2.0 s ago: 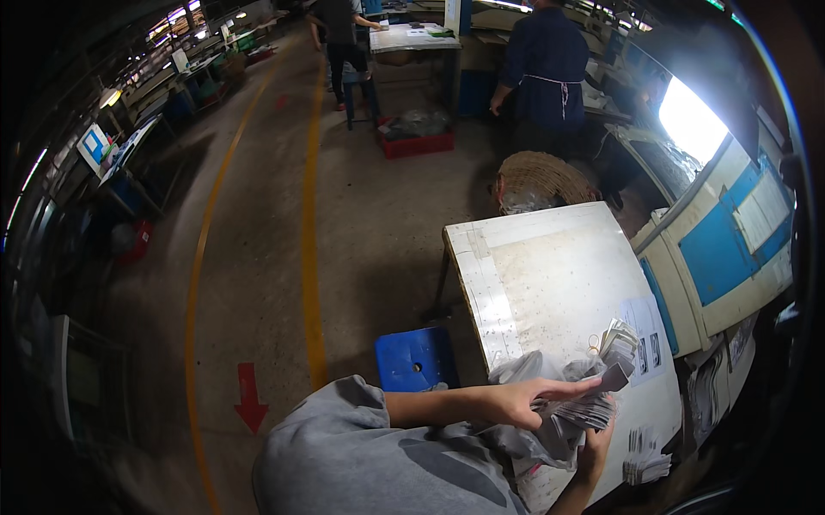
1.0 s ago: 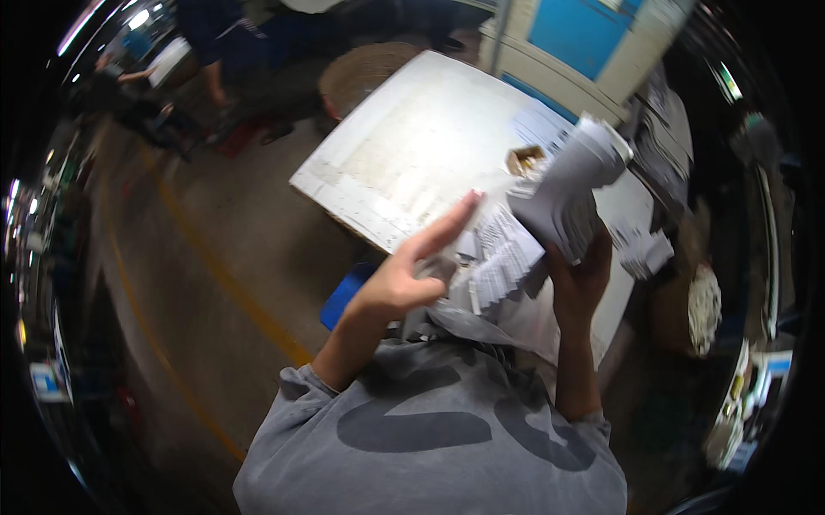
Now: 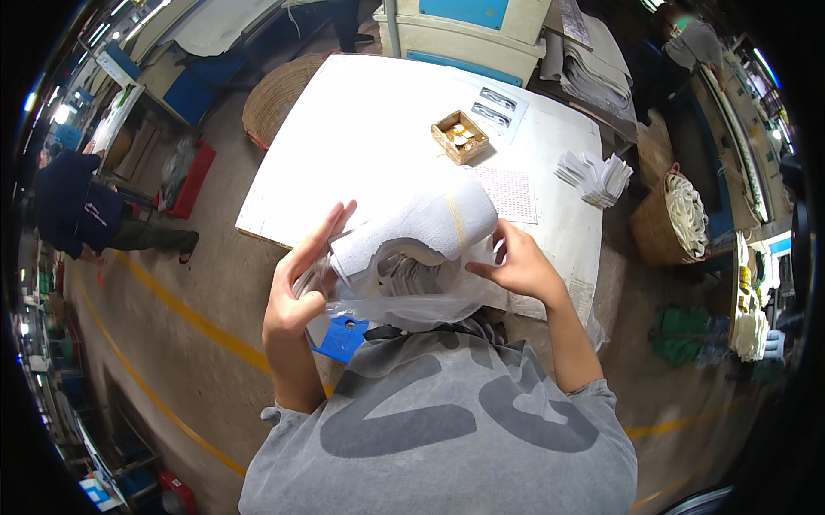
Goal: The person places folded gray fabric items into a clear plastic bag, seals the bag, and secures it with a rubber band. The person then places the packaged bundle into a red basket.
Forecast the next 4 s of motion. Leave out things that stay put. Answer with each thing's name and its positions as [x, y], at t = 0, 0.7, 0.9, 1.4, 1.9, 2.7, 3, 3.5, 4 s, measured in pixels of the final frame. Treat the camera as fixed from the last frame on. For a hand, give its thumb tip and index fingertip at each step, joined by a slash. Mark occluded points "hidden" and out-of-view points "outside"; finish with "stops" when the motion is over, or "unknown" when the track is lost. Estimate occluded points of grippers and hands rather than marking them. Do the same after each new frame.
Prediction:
clear plastic bag: [406, 294] [404, 271] [416, 254] [435, 258] [436, 242] [453, 226] [452, 225] [449, 226] [436, 225]
rubber-banded gray fabric bundle: [419, 229] [408, 207] [416, 200] [491, 179] stops
rubber-banded gray fabric bundle: [594, 176] [594, 176] [594, 176] [594, 176] [594, 176] [594, 176] [594, 182] [590, 218] [575, 229]
stack of gray fabric pieces: [415, 274] [389, 248] [394, 253] [408, 241] stops
small flat gray piece: [317, 322] [297, 267] [312, 254] hidden hidden hidden hidden hidden hidden
left hand: [313, 307]/[341, 205] [283, 217]/[292, 118] [320, 212]/[339, 138] [414, 317]/[438, 288] [421, 320]/[431, 310] [432, 310]/[434, 294] [431, 310]/[430, 296] [427, 311]/[425, 298] [420, 313]/[415, 303]
right hand: [471, 256]/[484, 230] [519, 198]/[519, 227] [509, 219]/[507, 238] [507, 237]/[510, 246] [440, 214]/[433, 214] [619, 143]/[623, 137] [598, 162]/[591, 169] [587, 212]/[600, 177] [569, 236]/[576, 215]

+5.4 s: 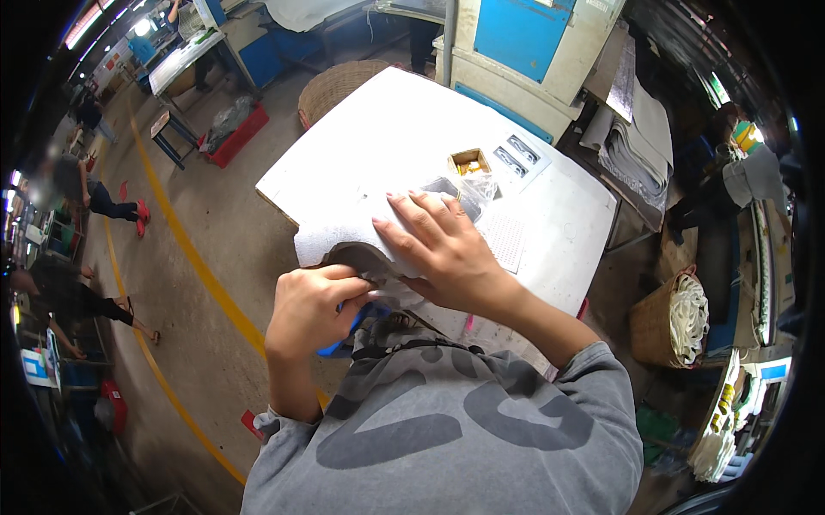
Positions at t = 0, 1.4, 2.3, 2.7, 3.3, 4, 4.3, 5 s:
clear plastic bag: [406, 281] [409, 273] [433, 248] [427, 261] [410, 264] [371, 218] [376, 234] [412, 222]
rubber-banded gray fabric bundle: [447, 202] [447, 202] [447, 202] [447, 202] [447, 202] [427, 188] [414, 225] [433, 230]
rubber-banded gray fabric bundle: [367, 236] [390, 237] [411, 237] [411, 237] [411, 237] [345, 149] [349, 190] [344, 201]
small flat gray piece: hidden hidden [360, 335] [438, 327] [512, 314] stops
left hand: [368, 292]/[368, 287] [362, 304]/[361, 293] [353, 277]/[351, 285] [349, 278]/[348, 283] [326, 294]/[327, 290] [244, 176]/[243, 181] [275, 189]/[277, 190] [298, 207]/[302, 199]
right hand: [409, 279]/[380, 225] [462, 291]/[464, 281] [354, 370]/[365, 341] [475, 335]/[471, 316] [498, 260]/[503, 257] [494, 150]/[488, 184] [454, 242]/[470, 262] [327, 241]/[341, 169]

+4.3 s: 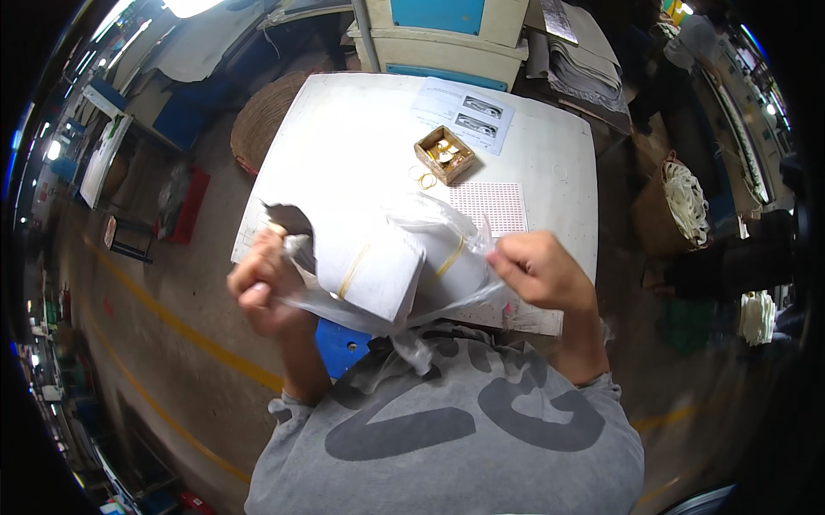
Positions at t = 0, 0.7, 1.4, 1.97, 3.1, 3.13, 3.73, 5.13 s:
clear plastic bag: [406, 290] [425, 246] [426, 237] [430, 270] [430, 274] [431, 274] [450, 252] [414, 280]
rubber-banded gray fabric bundle: [445, 264] [464, 259] hidden hidden hidden hidden hidden [459, 273]
rubber-banded gray fabric bundle: [358, 261] [355, 271] [378, 277] [382, 265] [424, 261] [425, 261] [435, 263] [371, 241]
left hand: [268, 290]/[268, 287] [295, 283]/[296, 274] [315, 281]/[315, 217] [325, 257]/[327, 193] [337, 250]/[362, 176] [338, 247]/[362, 173] [336, 265]/[347, 233] [252, 199]/[274, 250]
right hand: [487, 258]/[509, 270] [351, 315]/[330, 232] [388, 338]/[353, 271] [365, 253]/[337, 200] [392, 189]/[389, 169] [390, 186]/[390, 166] [487, 187]/[502, 176] [523, 235]/[520, 277]

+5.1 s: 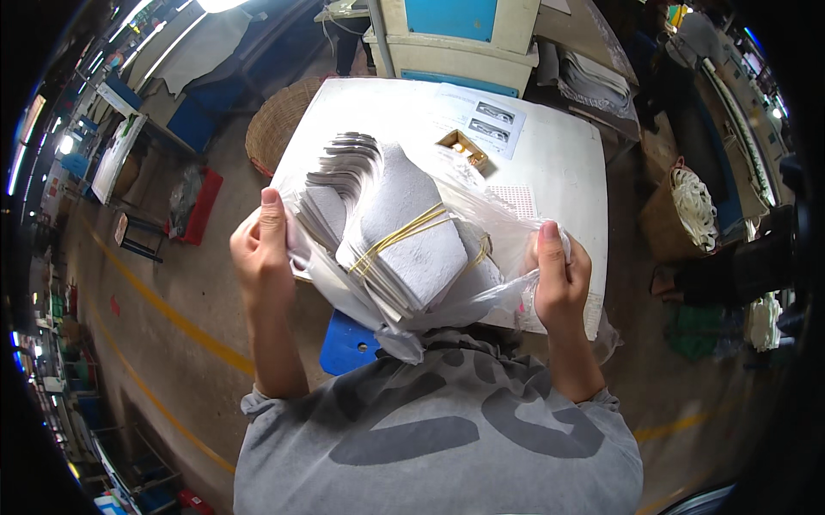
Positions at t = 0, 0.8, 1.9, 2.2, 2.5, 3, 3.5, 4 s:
rubber-banded gray fabric bundle: [393, 229] [407, 258] [417, 274] [419, 276] [429, 271] [442, 269] [449, 280] [429, 286]
stack of gray fabric pieces: [322, 216] [344, 245] hidden hidden hidden hidden hidden hidden
left hand: [277, 187]/[296, 238] [319, 215]/[319, 257] [371, 136]/[391, 148] [371, 127]/[389, 137] [371, 135]/[379, 129] [355, 201]/[336, 177] [418, 192]/[405, 182] [400, 153]/[390, 148]
right hand: [537, 227]/[534, 269] [501, 219]/[507, 227] [407, 231]/[405, 182] [409, 230]/[413, 207] [405, 210]/[414, 195] [500, 296]/[519, 267] [471, 258]/[480, 229] [429, 259]/[428, 213]

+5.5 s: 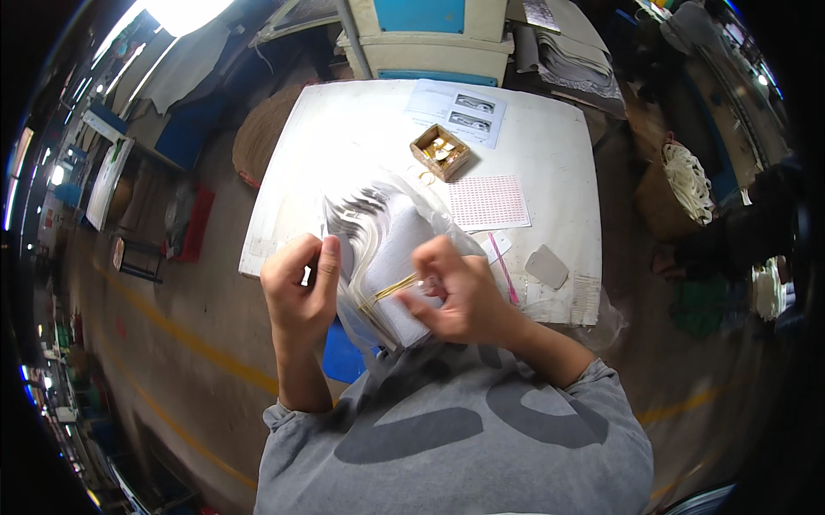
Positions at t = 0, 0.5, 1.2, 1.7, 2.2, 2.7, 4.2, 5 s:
clear plastic bag: [393, 264] [409, 231] [406, 239] [412, 242] [411, 246] [413, 243] [404, 248] [404, 249]
left hand: [331, 239]/[320, 271] [372, 240]/[349, 266] [383, 256]/[382, 245] [400, 298]/[381, 244] [406, 290]/[372, 249] [385, 279]/[355, 267] [372, 279]/[339, 252] [382, 267]/[327, 256]
right hand: [400, 291]/[425, 272] [357, 332]/[386, 267] [368, 274]/[377, 271] [381, 271]/[386, 276] [390, 260]/[406, 290] [379, 262]/[382, 284] [373, 261]/[381, 285] [394, 243]/[387, 278]

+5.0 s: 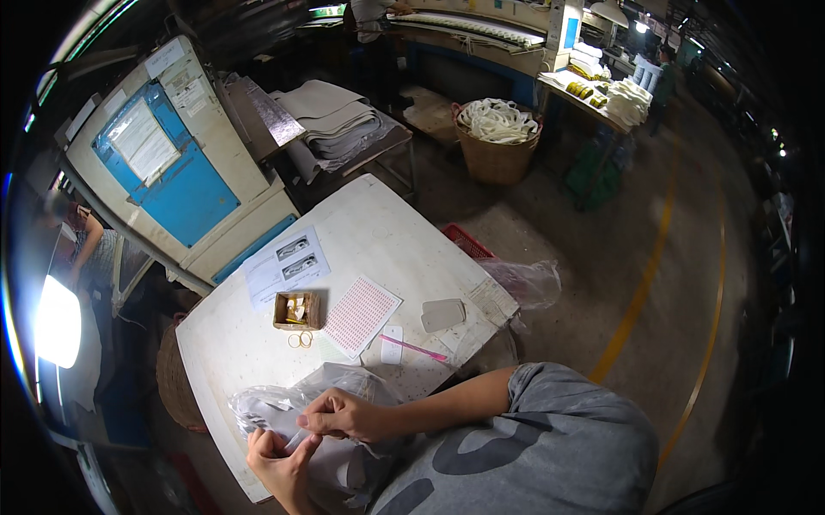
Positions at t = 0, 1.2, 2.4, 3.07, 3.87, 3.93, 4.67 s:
left hand: [318, 435]/[281, 456] [307, 454]/[286, 450] [319, 449]/[302, 438] [327, 436]/[312, 421] [318, 437]/[312, 438] [319, 437]/[312, 439] [318, 428]/[312, 431]
right hand: [300, 422]/[321, 442] [303, 417]/[332, 433] [303, 433]/[329, 443] [313, 411]/[281, 390] [337, 445]/[319, 441] [336, 446]/[320, 441] [333, 441]/[317, 429]

